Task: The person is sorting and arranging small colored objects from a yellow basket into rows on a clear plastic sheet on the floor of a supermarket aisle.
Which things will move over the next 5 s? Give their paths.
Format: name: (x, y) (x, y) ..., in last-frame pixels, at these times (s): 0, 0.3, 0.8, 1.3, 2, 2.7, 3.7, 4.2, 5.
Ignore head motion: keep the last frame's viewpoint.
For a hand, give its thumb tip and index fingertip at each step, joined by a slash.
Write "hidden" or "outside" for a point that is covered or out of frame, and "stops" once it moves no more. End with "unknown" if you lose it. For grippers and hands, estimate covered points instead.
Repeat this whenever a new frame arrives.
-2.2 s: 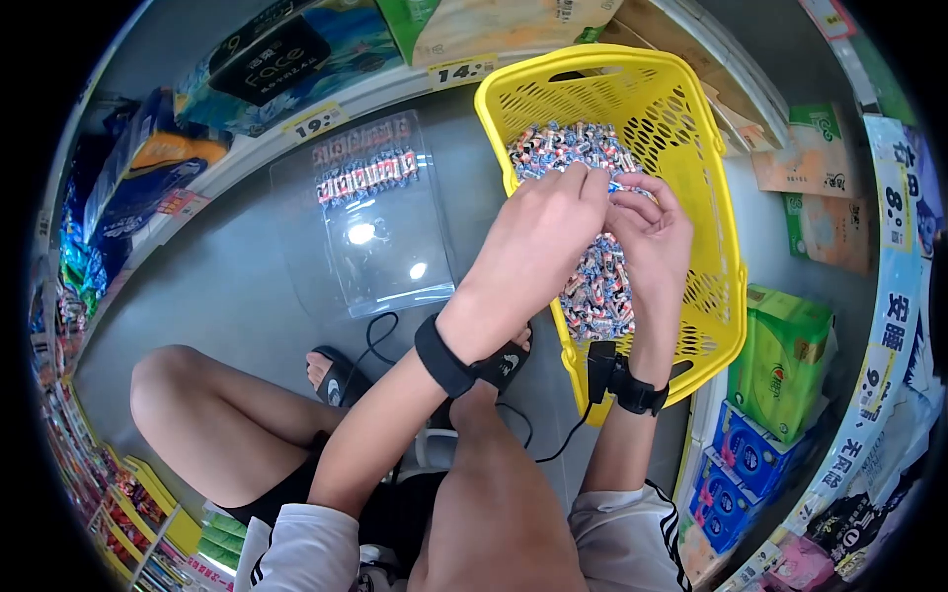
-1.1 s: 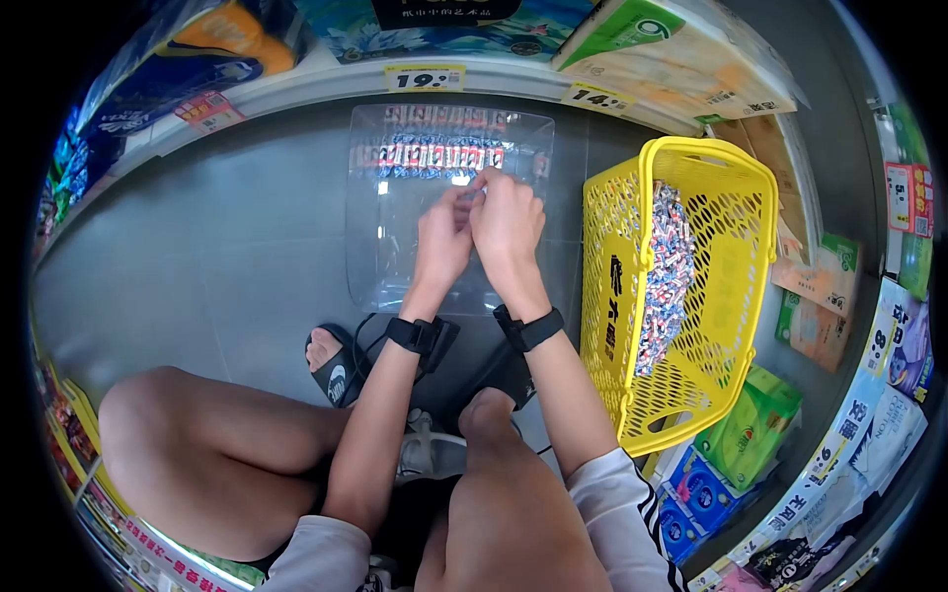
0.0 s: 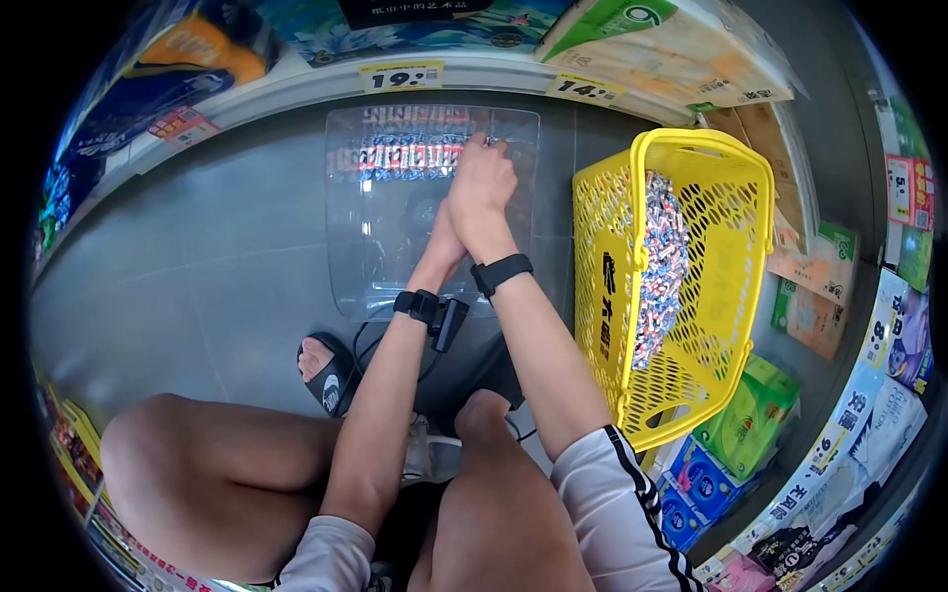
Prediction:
left hand: (484, 200)/(489, 187) (469, 198)/(475, 186) (472, 196)/(477, 186) (475, 199)/(475, 185) (479, 207)/(477, 189) (551, 273)/(554, 243) (713, 313)/(705, 295) (670, 300)/(655, 294) (652, 304)/(644, 294)
right hand: (474, 162)/(485, 148) (467, 181)/(483, 157) (464, 177)/(479, 152) (458, 182)/(478, 154) (467, 180)/(482, 154) (574, 231)/(574, 233) (723, 287)/(717, 281) (659, 302)/(658, 305) (632, 306)/(641, 298)

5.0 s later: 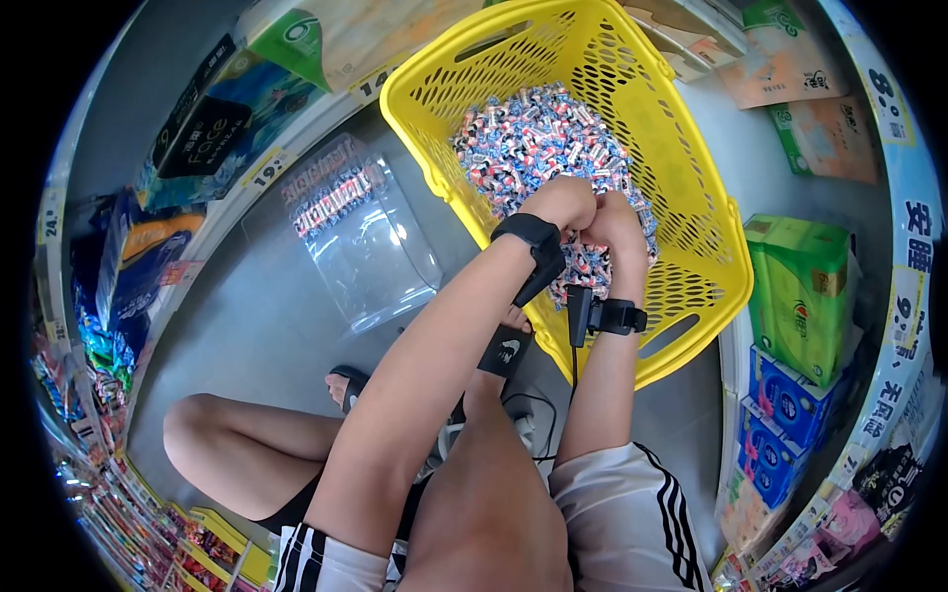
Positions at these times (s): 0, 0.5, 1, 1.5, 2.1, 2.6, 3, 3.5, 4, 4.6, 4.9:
blue and white wrapped candy: hidden hidden (458, 146) (328, 205) hidden hidden hidden hidden hidden (368, 171) (369, 170)
left hand: (577, 216)/(572, 210) (576, 194)/(576, 181) (426, 180)/(421, 150) (327, 222)/(316, 200) (358, 229)/(354, 213) (361, 208)/(361, 192) (352, 211)/(347, 187) (359, 221)/(343, 182) stops
right hand: (581, 227)/(591, 214) (584, 185)/(580, 176) (451, 155)/(462, 135) (328, 207)/(329, 188) (349, 212)/(354, 204) (357, 187)/(361, 179) (359, 199)/(366, 176) (362, 214)/(373, 179) (364, 213)/(372, 178) (362, 225)/(376, 177) (365, 212)/(375, 174)

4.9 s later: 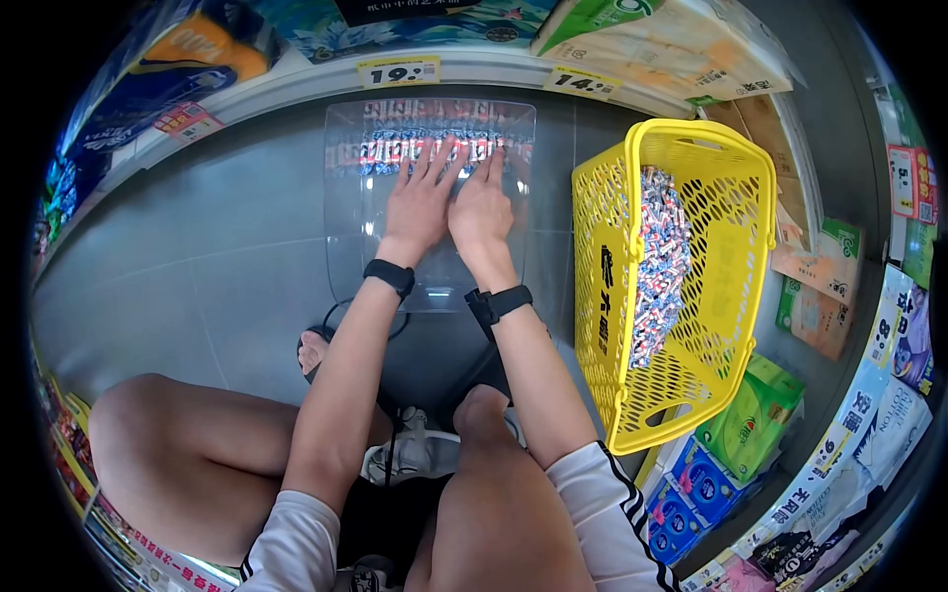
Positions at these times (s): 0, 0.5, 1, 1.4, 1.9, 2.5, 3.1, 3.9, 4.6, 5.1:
left hand: (452, 193)/(467, 145) (453, 194)/(462, 142) (445, 195)/(452, 144) (441, 188)/(442, 139) (510, 215)/(500, 214) (700, 312)/(720, 298) (684, 298)/(684, 291) (660, 297)/(657, 291) (656, 300)/(652, 296) (670, 309)/(671, 302)
right hand: (467, 186)/(497, 155) (463, 197)/(495, 160) (460, 200)/(496, 158) (450, 191)/(486, 158) (526, 223)/(526, 231) (712, 299)/(706, 283) (682, 280)/(676, 265) (642, 294)/(643, 298) (624, 294)/(638, 289) (666, 294)/(668, 287)

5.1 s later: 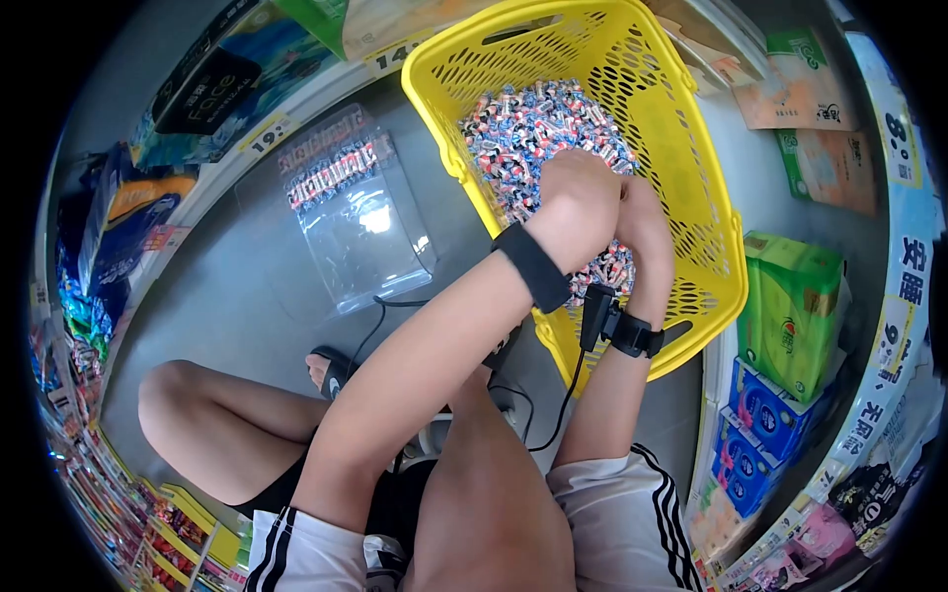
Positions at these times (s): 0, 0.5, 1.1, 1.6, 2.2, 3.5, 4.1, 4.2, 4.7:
blue and white wrapped candy: hidden hidden (299, 210) (309, 220) (314, 222) (306, 233) (304, 235) (303, 235) (302, 226)
left hand: (587, 214)/(589, 206) (470, 189)/(477, 167) (260, 223)/(256, 221) (290, 246)/(287, 235) (325, 263)/(302, 239) (340, 257)/(306, 240) (336, 258)/(303, 238) (336, 259)/(303, 239) (332, 246)/(327, 240)
right hand: (587, 200)/(592, 192) (504, 187)/(510, 161) (281, 236)/(268, 214) (298, 225)/(289, 220) (307, 229)/(301, 225) (304, 218)/(297, 221) (306, 219)/(297, 222) (303, 222)/(296, 225) (291, 215)/(287, 211)

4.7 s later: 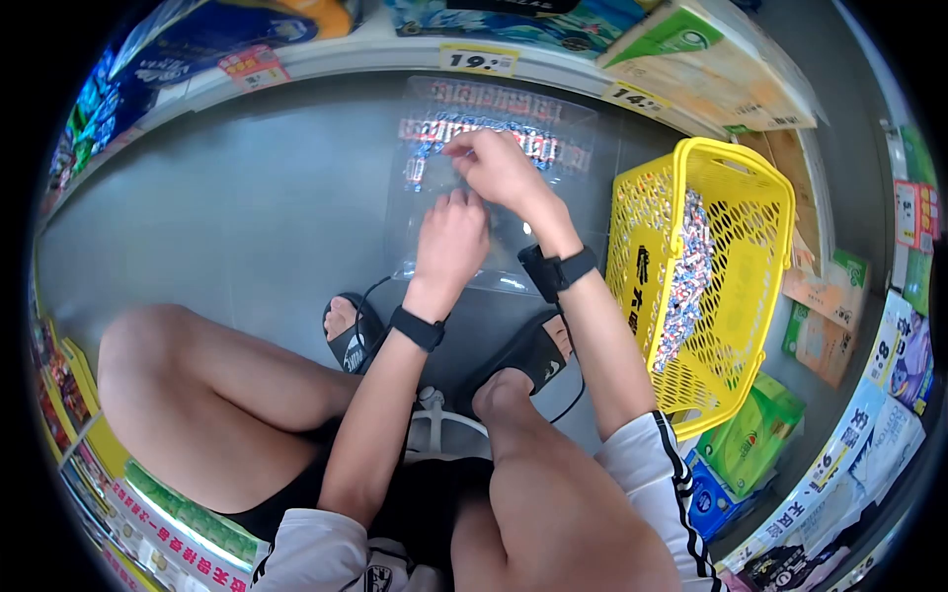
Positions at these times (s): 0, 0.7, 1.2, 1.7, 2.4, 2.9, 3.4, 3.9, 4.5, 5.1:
blue and white wrapped candy: hidden hidden hidden hidden hidden hidden (713, 305) (720, 311) (700, 285) (462, 187)
left hand: (478, 212)/(470, 202) (690, 331)/(700, 325) (719, 324)/(726, 321) (711, 300)/(711, 298) (694, 298)/(689, 291) (717, 299)/(714, 293) (715, 293)/(716, 286) (716, 301)/(722, 291) (687, 283)/(696, 271) (462, 197)/(448, 195)
right hand: (460, 155)/(450, 146) (729, 262)/(725, 247) (736, 323)/(732, 306) (691, 313)/(696, 298) (682, 297)/(691, 289) (703, 302)/(710, 291) (706, 300)/(708, 296) (709, 309)/(713, 298) (705, 293)/(715, 271) (465, 184)/(465, 162)

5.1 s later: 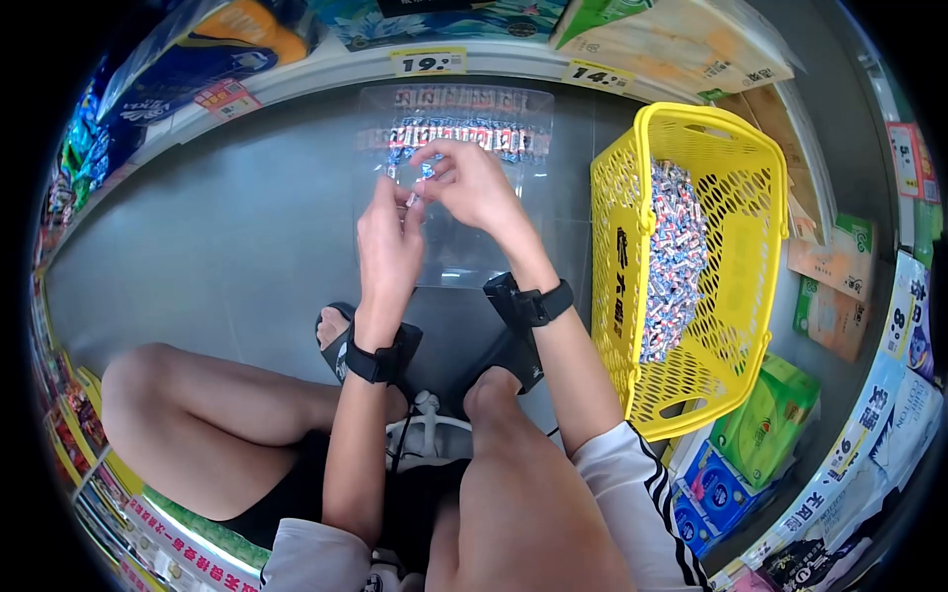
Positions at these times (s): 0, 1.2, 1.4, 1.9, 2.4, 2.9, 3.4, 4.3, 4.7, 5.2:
blue and white wrapped candy: (419, 188) (390, 175) (390, 174) (388, 174) (388, 174) (388, 173) (388, 175) (410, 179) stops
left hand: (420, 198)/(406, 197) (419, 214)/(410, 205) (418, 212)/(409, 202) (417, 213)/(410, 200) (416, 213)/(410, 203) (417, 212)/(409, 202) (419, 214)/(410, 205) (493, 229)/(487, 219) (531, 240)/(526, 229) (639, 269)/(640, 255)
right hand: (422, 185)/(420, 163) (408, 169)/(405, 150) (406, 167)/(403, 146) (405, 168)/(403, 147) (406, 170)/(403, 150) (406, 169)/(403, 150) (405, 166)/(405, 146) (497, 174)/(502, 175) (544, 189)/(551, 188) (674, 230)/(674, 227)

